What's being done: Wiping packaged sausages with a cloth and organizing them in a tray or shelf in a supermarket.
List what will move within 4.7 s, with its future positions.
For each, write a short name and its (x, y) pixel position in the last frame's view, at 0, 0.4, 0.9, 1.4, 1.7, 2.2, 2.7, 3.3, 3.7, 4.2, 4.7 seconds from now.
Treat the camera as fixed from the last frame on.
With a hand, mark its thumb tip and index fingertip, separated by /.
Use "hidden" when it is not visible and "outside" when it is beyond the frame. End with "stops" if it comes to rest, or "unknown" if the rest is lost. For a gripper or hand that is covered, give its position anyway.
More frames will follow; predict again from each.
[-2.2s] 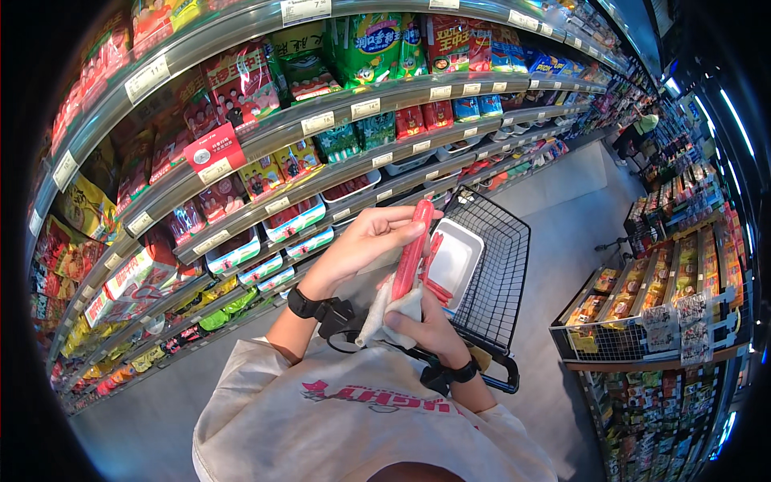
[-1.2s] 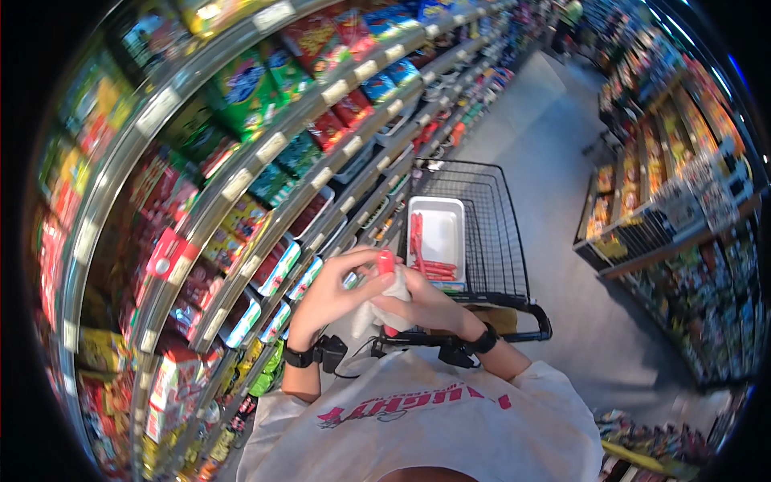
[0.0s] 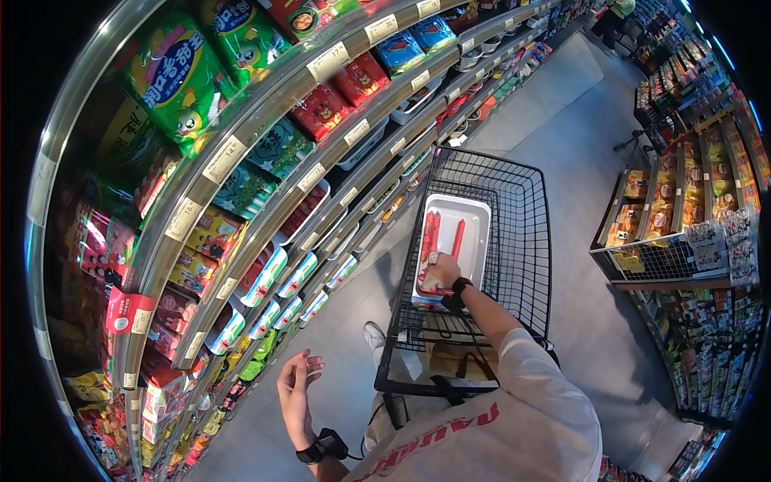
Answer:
off-white wiping cloth: (431, 274) (430, 256) (429, 263) (464, 289) (471, 392) (448, 389) (475, 415) (480, 400) (471, 404) (458, 416) (434, 418)
red packaged sausage: hidden (434, 230) (432, 234) (423, 250) (407, 363) (426, 379) (432, 404) (444, 394) (438, 413) (446, 418) (454, 423)
left hand: (301, 361)/(309, 354) (301, 369)/(309, 363) (301, 368)/(307, 361) (333, 337)/(332, 309) (380, 338)/(386, 324) (394, 358)/(402, 336) (391, 368)/(387, 340) (397, 355)/(393, 307) (395, 379)/(374, 309) (410, 363)/(403, 323) (467, 364)/(476, 329)
right hand: (426, 268)/(432, 264) (430, 253)/(436, 246) (425, 257)/(433, 253) (452, 280)/(450, 272) (452, 390)/(446, 364) (476, 363)/(446, 351) (483, 378)/(446, 369) (478, 387)/(468, 379) (469, 391)/(455, 381) (442, 420)/(438, 394) (424, 415)/(433, 397)

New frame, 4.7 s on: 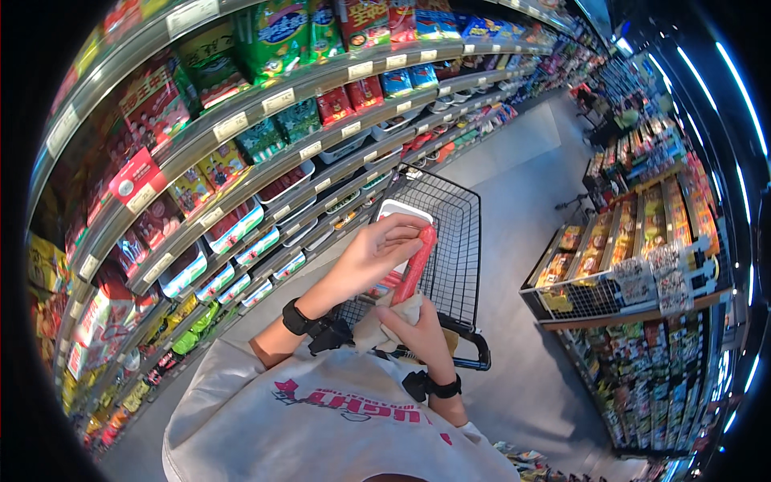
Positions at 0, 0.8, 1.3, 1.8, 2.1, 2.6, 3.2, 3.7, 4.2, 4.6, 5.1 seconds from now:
off-white wiping cloth: (385, 323) (400, 290) (461, 247) (428, 251) (409, 252) (373, 258) (380, 252) (401, 224) (361, 276) (356, 290) (351, 303)
red packaged sausage: (413, 266) (410, 293) (425, 264) (406, 223) (417, 240) stops
red packaged sausage: (377, 232) (377, 232) (377, 232) (377, 232) (377, 232) (379, 229) (367, 202) (347, 208) (343, 215) (349, 227) (352, 233)
left hand: (420, 244)/(426, 227) (414, 269)/(423, 249) (410, 283)/(412, 264) (362, 243)/(359, 231) (318, 254)/(319, 247) (274, 285)/(274, 282) (345, 220)/(340, 207) (338, 196)/(348, 189) (348, 226)/(337, 175) (340, 207)/(348, 183) (350, 213)/(352, 191)
right hand: (378, 315)/(385, 305) (396, 279)/(400, 265) (499, 235)/(481, 231) (422, 228)/(416, 236) (405, 243)/(414, 242) (371, 246)/(379, 247) (370, 238)/(373, 232) (449, 219)/(426, 207) (365, 251)/(356, 249) (357, 277)/(353, 264) (354, 290)/(349, 275)

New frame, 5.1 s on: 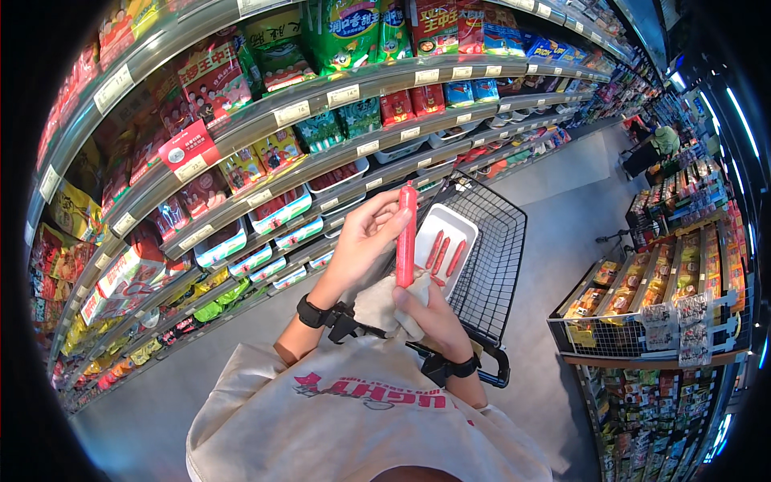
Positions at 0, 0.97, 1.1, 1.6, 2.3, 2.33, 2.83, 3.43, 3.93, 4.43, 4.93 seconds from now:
off-white wiping cloth: (390, 304) (467, 255) (475, 256) (403, 299) (427, 280) (427, 281) (426, 284) (419, 286) (439, 263) (433, 265) (419, 290)
red packaged sausage: (406, 236) (440, 267) (436, 263) (382, 267) (429, 237) stops
red packaged sausage: (430, 272) (430, 272) (430, 272) (430, 272) (414, 270) (414, 271) (410, 277) (447, 252) (443, 244) (434, 249) (434, 249)
red packaged sausage: (419, 274) (419, 274) (419, 274) (419, 274) (419, 274) (419, 274) (419, 274) (414, 270) (435, 252) (441, 248) (436, 255)
left hand: (408, 216)/(413, 195) (424, 283)/(431, 249) (417, 271)/(422, 244) (383, 251)/(383, 245) (326, 285)/(324, 283) stops
right hand: (397, 291)/(393, 276) (503, 242)/(478, 232) (508, 247)/(488, 230) (393, 292)/(398, 277) (423, 272)/(425, 268) (424, 275)/(425, 271) (422, 274)/(425, 269) (420, 288)/(422, 283) (438, 256)/(445, 254) (429, 264)/(437, 258) (420, 295)/(420, 287)

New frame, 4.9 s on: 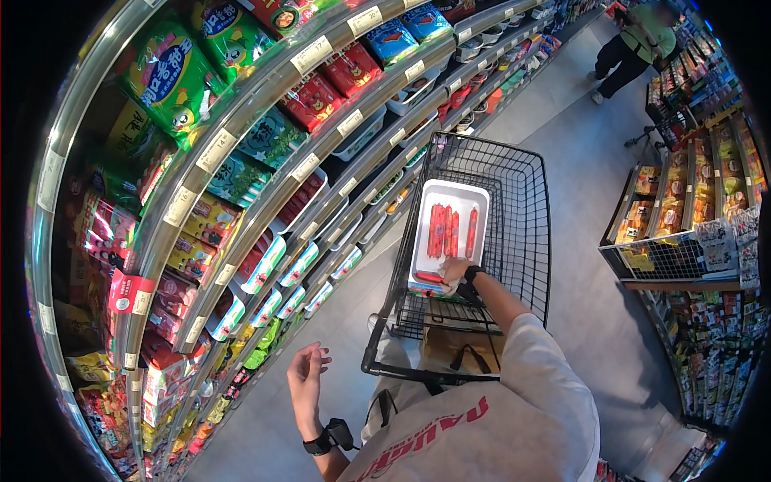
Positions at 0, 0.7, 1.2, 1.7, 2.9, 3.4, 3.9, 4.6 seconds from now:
off-white wiping cloth: (447, 278) (444, 255) (445, 257) (443, 263) (444, 263) (463, 258) (455, 262) (456, 260)
red packaged sausage: (431, 277) (471, 228) hidden hidden hidden hidden hidden hidden
right hand: (449, 285)/(447, 274) (443, 248)/(441, 228) (443, 252)/(450, 233) (439, 256)/(439, 244) (437, 253)/(436, 251) (461, 245)/(465, 240) (454, 252)/(460, 241) (452, 254)/(452, 242)

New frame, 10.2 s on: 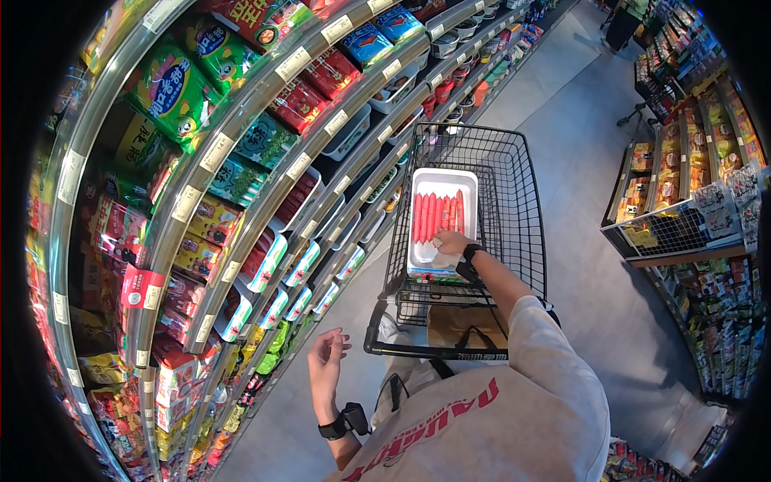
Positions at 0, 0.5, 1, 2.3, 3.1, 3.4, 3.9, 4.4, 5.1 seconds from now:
right hand: (439, 248)/(434, 241) (440, 250)/(433, 240) (439, 252)/(434, 241) (441, 248)/(443, 236) (445, 245)/(453, 229) (446, 240)/(453, 229) (438, 242)/(447, 225) (448, 241)/(455, 226) (452, 237)/(458, 226)

